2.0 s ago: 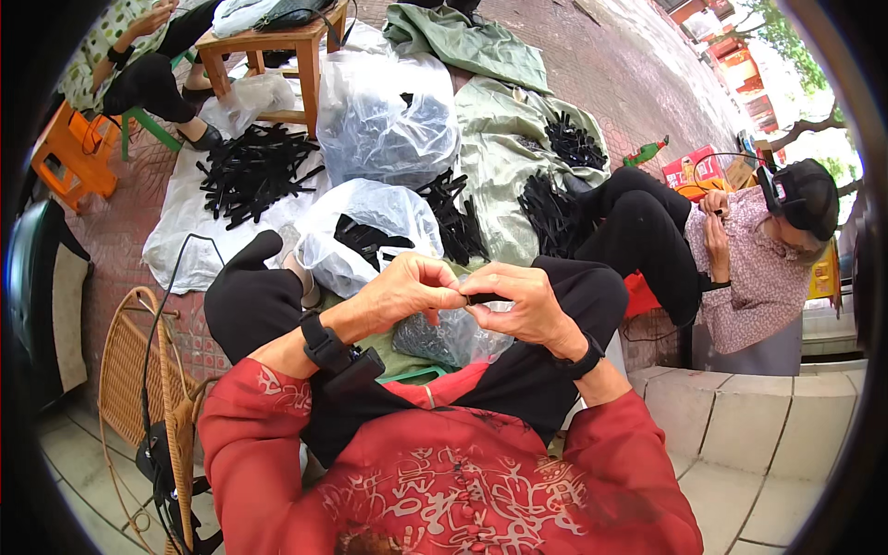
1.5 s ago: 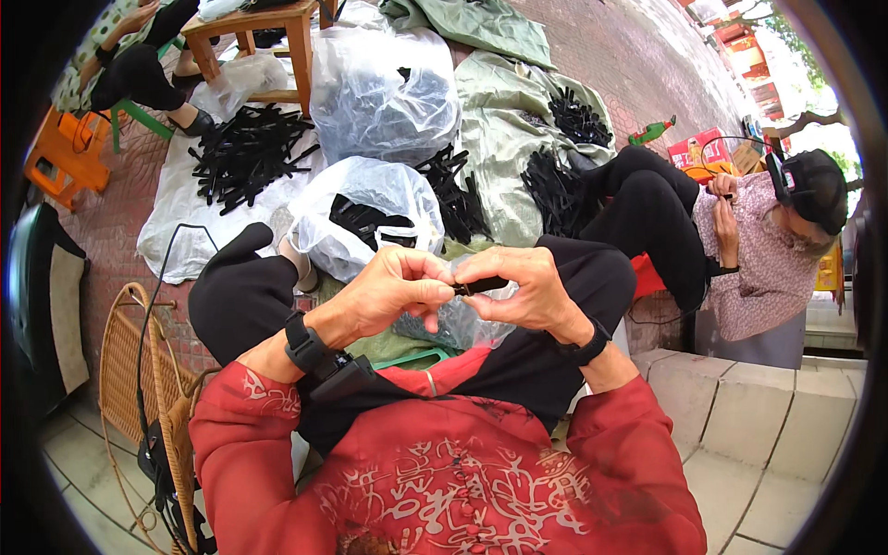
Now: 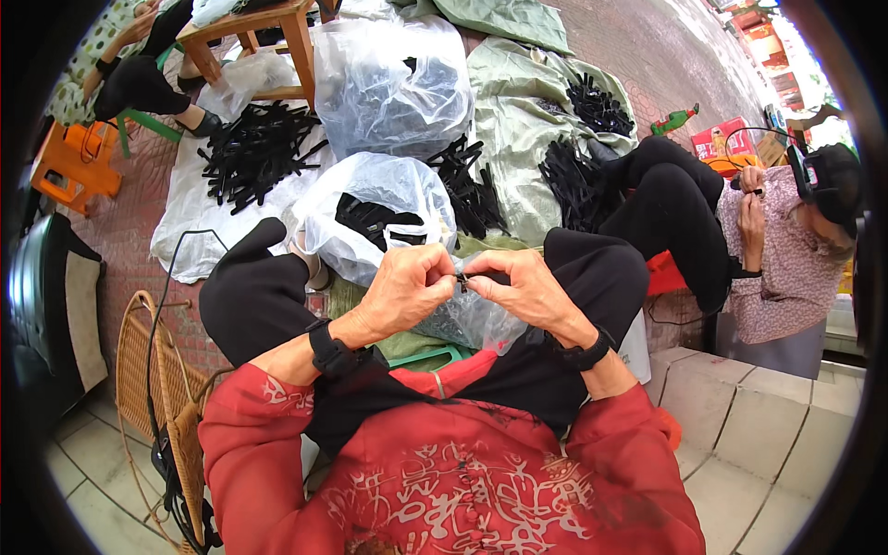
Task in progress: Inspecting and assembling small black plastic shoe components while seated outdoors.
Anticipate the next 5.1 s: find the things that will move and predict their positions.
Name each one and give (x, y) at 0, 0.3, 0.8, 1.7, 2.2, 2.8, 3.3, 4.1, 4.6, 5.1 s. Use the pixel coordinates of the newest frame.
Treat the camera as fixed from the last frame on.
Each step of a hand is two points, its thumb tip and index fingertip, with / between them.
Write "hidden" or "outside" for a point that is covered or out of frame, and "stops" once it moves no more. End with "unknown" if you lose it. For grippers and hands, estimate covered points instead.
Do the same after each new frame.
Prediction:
black strap with small metal buckle: (465, 279) (464, 276) (466, 277) (463, 289) (470, 302) (461, 299) (467, 282) (475, 261) (473, 293) (471, 299)
left hand: (448, 279)/(443, 278) (450, 273)/(448, 273) (451, 276)/(456, 272) (452, 283)/(456, 277) (461, 296)/(463, 299) (455, 299)/(452, 301) (457, 275)/(471, 276) (470, 279)/(470, 269) (470, 292)/(471, 288) (471, 304)/(486, 300)
right hand: (474, 284)/(470, 272) (471, 282)/(479, 273) (475, 282)/(481, 278) (470, 292)/(482, 289) (475, 304)/(484, 305) (467, 305)/(474, 298) (474, 284)/(480, 285) (481, 279)/(477, 262) (491, 282)/(487, 268) (499, 273)/(497, 265)

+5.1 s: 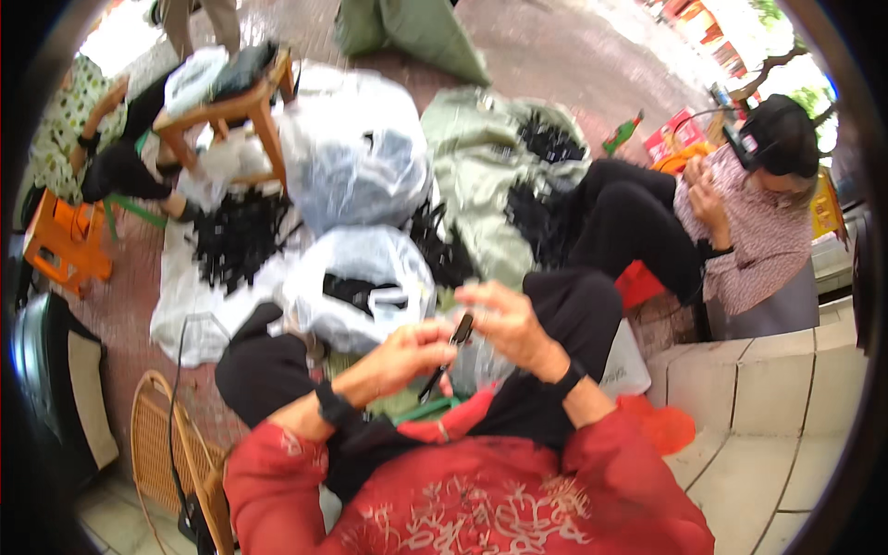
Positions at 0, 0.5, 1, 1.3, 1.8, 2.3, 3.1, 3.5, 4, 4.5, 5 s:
black strap with small metal buckle: (452, 347) (460, 327) (456, 313) (453, 311) (452, 312) (440, 311) (444, 300) (448, 316) (454, 330) stops
left hand: (453, 351)/(466, 345) (446, 333)/(466, 335) (455, 330)/(461, 324) (455, 331)/(463, 325) (456, 334)/(461, 319) (451, 331)/(453, 315) (447, 323)/(431, 283) (450, 329)/(446, 304) (449, 335)/(442, 331) stops
right hand: (473, 320)/(469, 313) (476, 319)/(462, 302) (479, 313)/(468, 312) (478, 308)/(468, 313) (475, 302)/(467, 312) (471, 304)/(468, 314) (464, 305)/(459, 312) (463, 308)/(456, 309) (464, 333)/(463, 321) (460, 336)/(464, 324) (467, 341)/(466, 329)

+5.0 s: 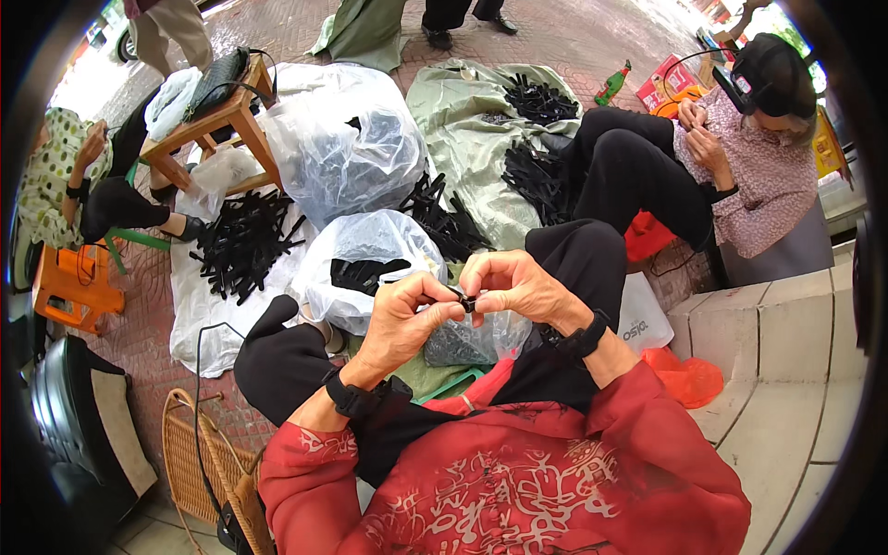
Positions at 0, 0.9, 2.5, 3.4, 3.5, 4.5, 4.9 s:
black strap with small metal buckle: (465, 301) (466, 273) (461, 311) (459, 217) (456, 215) hidden hidden
left hand: (458, 308)/(451, 305) (454, 290)/(445, 285) (460, 317)/(461, 322) (376, 277)/(389, 277) (377, 277)/(391, 279) (401, 274)/(406, 274) (337, 262)/(343, 261)
right hand: (476, 307)/(473, 295) (473, 270)/(473, 276) (466, 307)/(471, 310) (476, 212)/(476, 218) (473, 211)/(472, 217) (470, 339)/(467, 326) (474, 341)/(472, 333)

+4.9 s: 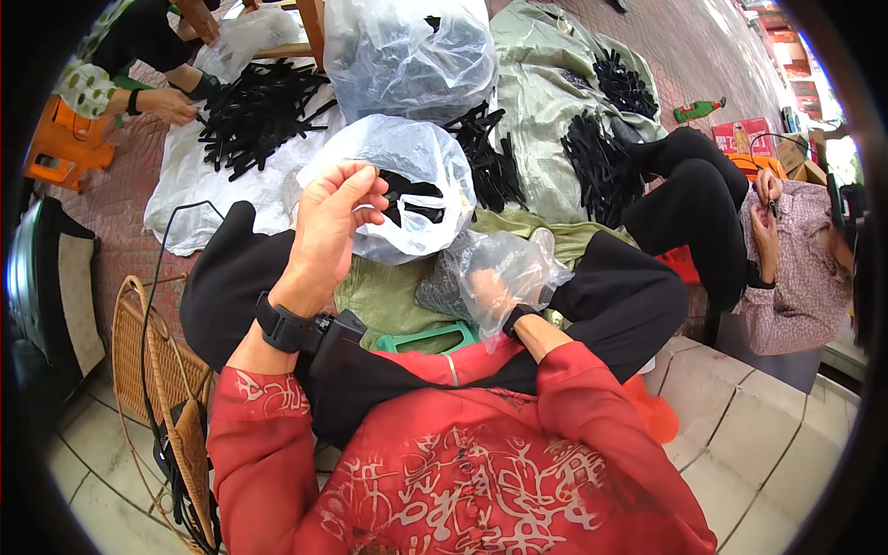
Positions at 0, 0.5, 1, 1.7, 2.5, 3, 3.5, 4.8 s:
black shoe strap: hidden hidden hidden (388, 200) (410, 207) (422, 236) (511, 241) (485, 173)
left hand: (370, 172)/(376, 172) (398, 169)/(403, 174) (436, 227)/(461, 266) (311, 227)/(333, 219) (346, 207)/(362, 206) (409, 179)/(414, 185) (525, 244)/(532, 231) (486, 171)/(481, 160)
right hand: (472, 295)/(473, 286) (495, 285)/(495, 283) (494, 292)/(507, 282) (392, 203)/(392, 197) (423, 204)/(423, 207) (469, 222)/(460, 214) (563, 224)/(556, 217) (529, 175)/(530, 164)

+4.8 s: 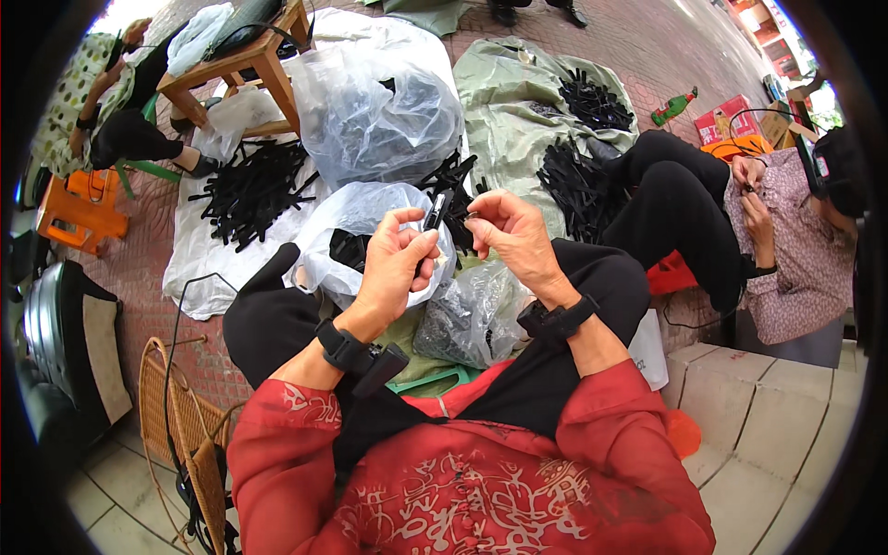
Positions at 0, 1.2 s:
black shoe strap: (430, 230) (439, 255)
left hand: (429, 229)/(427, 218) (441, 251)/(446, 253)
right hand: (470, 225)/(470, 214) (486, 215)/(479, 208)

